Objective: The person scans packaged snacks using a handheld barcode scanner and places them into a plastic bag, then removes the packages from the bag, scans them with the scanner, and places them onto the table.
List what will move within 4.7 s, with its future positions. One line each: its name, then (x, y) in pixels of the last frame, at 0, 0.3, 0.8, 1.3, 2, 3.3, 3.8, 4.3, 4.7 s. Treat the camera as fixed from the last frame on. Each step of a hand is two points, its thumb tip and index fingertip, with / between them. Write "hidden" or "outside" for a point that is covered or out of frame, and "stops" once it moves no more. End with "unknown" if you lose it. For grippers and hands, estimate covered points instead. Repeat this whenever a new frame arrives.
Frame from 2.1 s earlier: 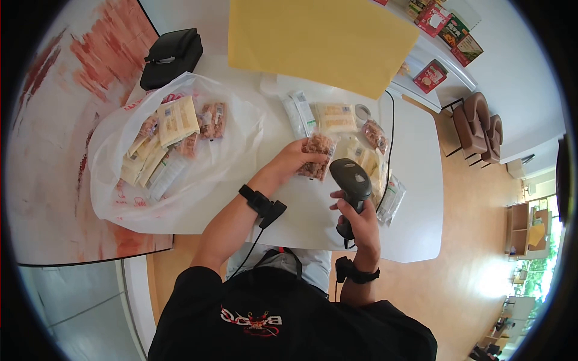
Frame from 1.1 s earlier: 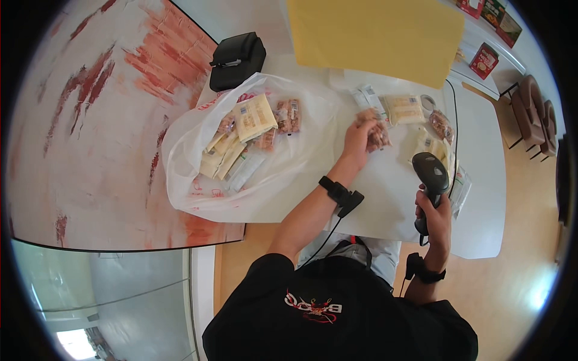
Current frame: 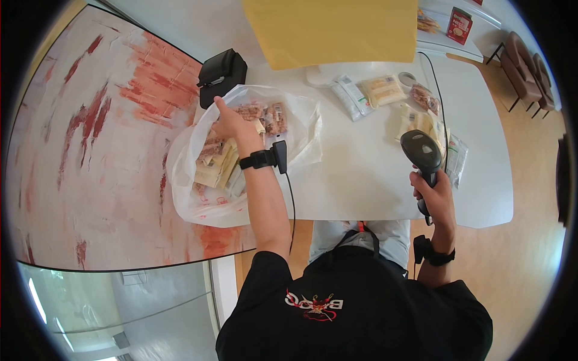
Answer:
black barcode scanner: (424, 161) (425, 160) (433, 161) (475, 148) (435, 120) (409, 120) stops
pale yellow snack packet: (432, 127) (432, 127) (432, 127) (432, 127) (374, 118) (358, 132) (356, 125) (352, 102) (355, 105)
pale yellow snack packet: (409, 122) (409, 122) (409, 122) (409, 122) (344, 121) (325, 120) stops
silver-white snack packet: (455, 160) (455, 160) (455, 160) (455, 172) (403, 150) (382, 140) stops
left hand: (218, 102)/(222, 108) (201, 99)/(208, 101) (317, 96)/(312, 90) (454, 176)/(461, 158) (403, 168)/(412, 143) (361, 130)/(348, 101) (363, 134)/(354, 120) (341, 97)/(346, 94) (338, 98)/(353, 93)
right hand: (413, 175)/(417, 174) (414, 175)/(417, 173) (423, 175)/(425, 176) (464, 160)/(467, 158) (429, 126)/(428, 129) (408, 122)/(399, 124) (408, 124)/(398, 126) (414, 120)/(402, 123) (419, 124)/(402, 129)

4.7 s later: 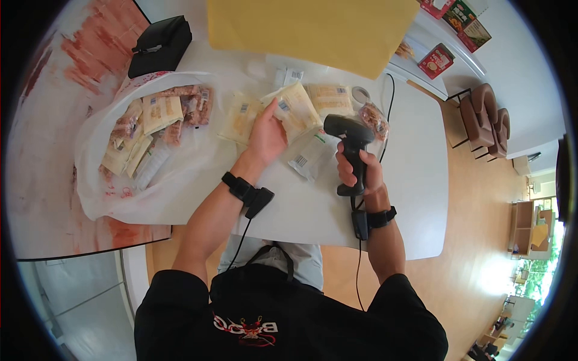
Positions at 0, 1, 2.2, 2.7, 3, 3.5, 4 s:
pale yellow snack packet: (294, 109) (257, 97) (174, 99) (187, 89) stops
silver-white snack packet: (289, 77) (289, 77) (289, 77) (289, 77) (304, 87) (304, 117) (305, 122)
left hand: (276, 98)/(296, 96) (262, 98)/(265, 90) (173, 101)/(159, 95) (294, 99)/(276, 88) (305, 93)/(295, 88) (301, 118)/(305, 113) (301, 123)/(305, 118)
right hand: (364, 150)/(341, 149) (362, 138)/(347, 140) stops

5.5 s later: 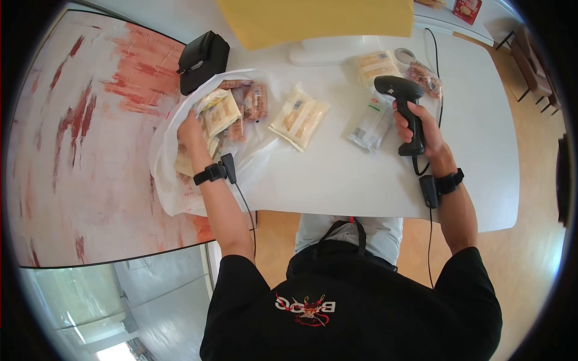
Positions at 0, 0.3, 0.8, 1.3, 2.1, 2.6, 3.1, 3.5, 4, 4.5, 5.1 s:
black barcode scanner: (405, 101) (404, 101) (404, 102) (405, 100) (403, 97) (387, 119) (397, 104) (398, 106) (398, 107) (397, 106) (401, 104)
silver-white snack packet: (371, 124) (371, 124) (371, 124) (375, 125) (339, 87) (328, 81) (311, 81) (264, 90) (200, 113) (200, 118) (200, 118)
left hand: (193, 111)/(190, 112) (196, 105)/(191, 103) (235, 97)/(225, 90) (382, 128)/(365, 107) (347, 91)/(344, 80) (320, 78)/(331, 72) (305, 80)/(309, 72) (273, 93)/(251, 88) (201, 116)/(189, 112) (249, 106)/(242, 94) (375, 70)/(368, 53)

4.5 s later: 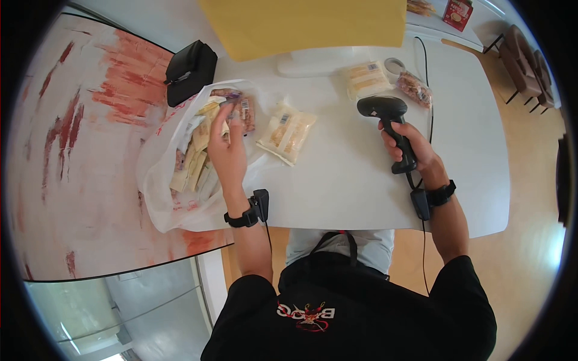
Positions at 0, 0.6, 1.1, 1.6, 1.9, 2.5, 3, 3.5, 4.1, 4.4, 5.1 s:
black barcode scanner: (388, 119) (392, 117) (393, 116) (393, 117) (392, 116) (394, 114) (401, 109) (397, 110) stops
pale yellow snack packet: (367, 79) (368, 76) (350, 90) (335, 85) (330, 88) (345, 96) (344, 95) (289, 110) (189, 205) (186, 203) hidden
left hand: (237, 122)/(230, 109) (366, 82)/(358, 64) (356, 104)/(340, 82) (323, 84)/(332, 79) (321, 92)/(326, 84) (347, 106)/(342, 87) (340, 99)/(344, 91) (285, 114)/(277, 104) (190, 203)/(187, 200) (188, 203)/(183, 201) (184, 183)/(189, 181)
right hand: (394, 123)/(382, 129) (399, 120)/(385, 126) (402, 119)/(385, 126) (402, 117)/(385, 126) (404, 117)/(384, 125) (412, 121)/(391, 124) (415, 111)/(393, 116) (408, 110)/(390, 118) stops

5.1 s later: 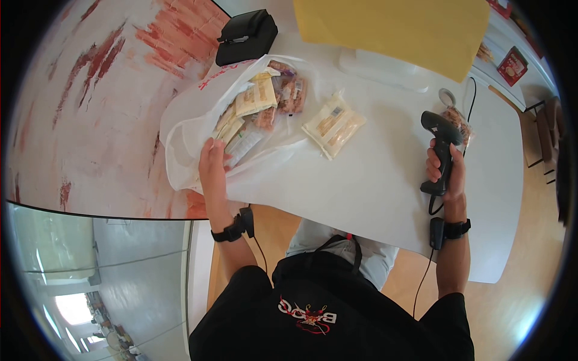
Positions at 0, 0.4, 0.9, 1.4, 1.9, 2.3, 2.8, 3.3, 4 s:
black barcode scanner: (443, 140) (442, 141) (443, 141) (443, 141) (444, 143) (467, 143) (476, 144) (469, 144) (463, 140)
white plastic bag: (237, 130) (232, 126) (227, 120) (235, 125) stops
clear packet of brown snacks: (458, 125) (458, 125) (458, 125) (458, 125) (458, 125) (458, 125) (460, 129) (430, 134) (397, 113)
left hand: (216, 143)/(220, 143) (181, 107)/(189, 113) (162, 71)/(175, 76) (232, 87)/(236, 89) (361, 125)/(360, 120) (433, 127)/(445, 112) (454, 137)/(460, 127) (438, 143)/(425, 140) (392, 102)/(401, 104)
right hand: (452, 143)/(434, 144) (452, 143)/(433, 145) (452, 143)/(434, 145) (453, 143)/(434, 144) (451, 145)/(434, 146) (474, 149)/(457, 145) (482, 148)/(468, 141) (476, 147)/(462, 143) (471, 145)/(454, 140)

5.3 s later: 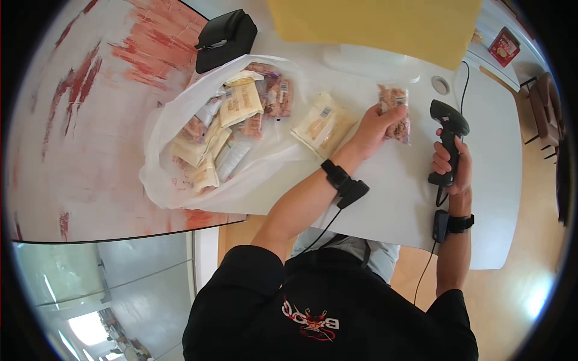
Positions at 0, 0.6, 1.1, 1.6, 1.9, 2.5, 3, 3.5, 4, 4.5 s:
black barcode scanner: (449, 131) (448, 131) (447, 135) (446, 135) (447, 136) (447, 136) (446, 135) (446, 133) (440, 141) (449, 132)
pale yellow snack packet: (324, 125) (324, 125) (324, 125) (324, 125) (335, 129) (393, 110) (386, 106) (388, 109) (393, 113) (388, 116)
clear packet of brown snacks: (394, 114) (365, 120) (244, 134) (243, 136) (242, 138) stops
left hand: (399, 106)/(402, 109) (372, 107)/(368, 102) (249, 149)/(242, 120) (304, 136)/(300, 113) (336, 136)/(313, 111) (398, 102)/(395, 103) (383, 98)/(389, 100) (385, 109)/(388, 100) (391, 120)/(393, 102) (385, 110)/(391, 106)
right hand: (456, 136)/(440, 132) (454, 136)/(438, 132) (452, 138)/(436, 134) (451, 139)/(436, 135) (452, 139)/(436, 136) (452, 141)/(435, 136) (452, 140)/(435, 135) (454, 141)/(435, 135) (451, 158)/(430, 148) (459, 139)/(440, 134)

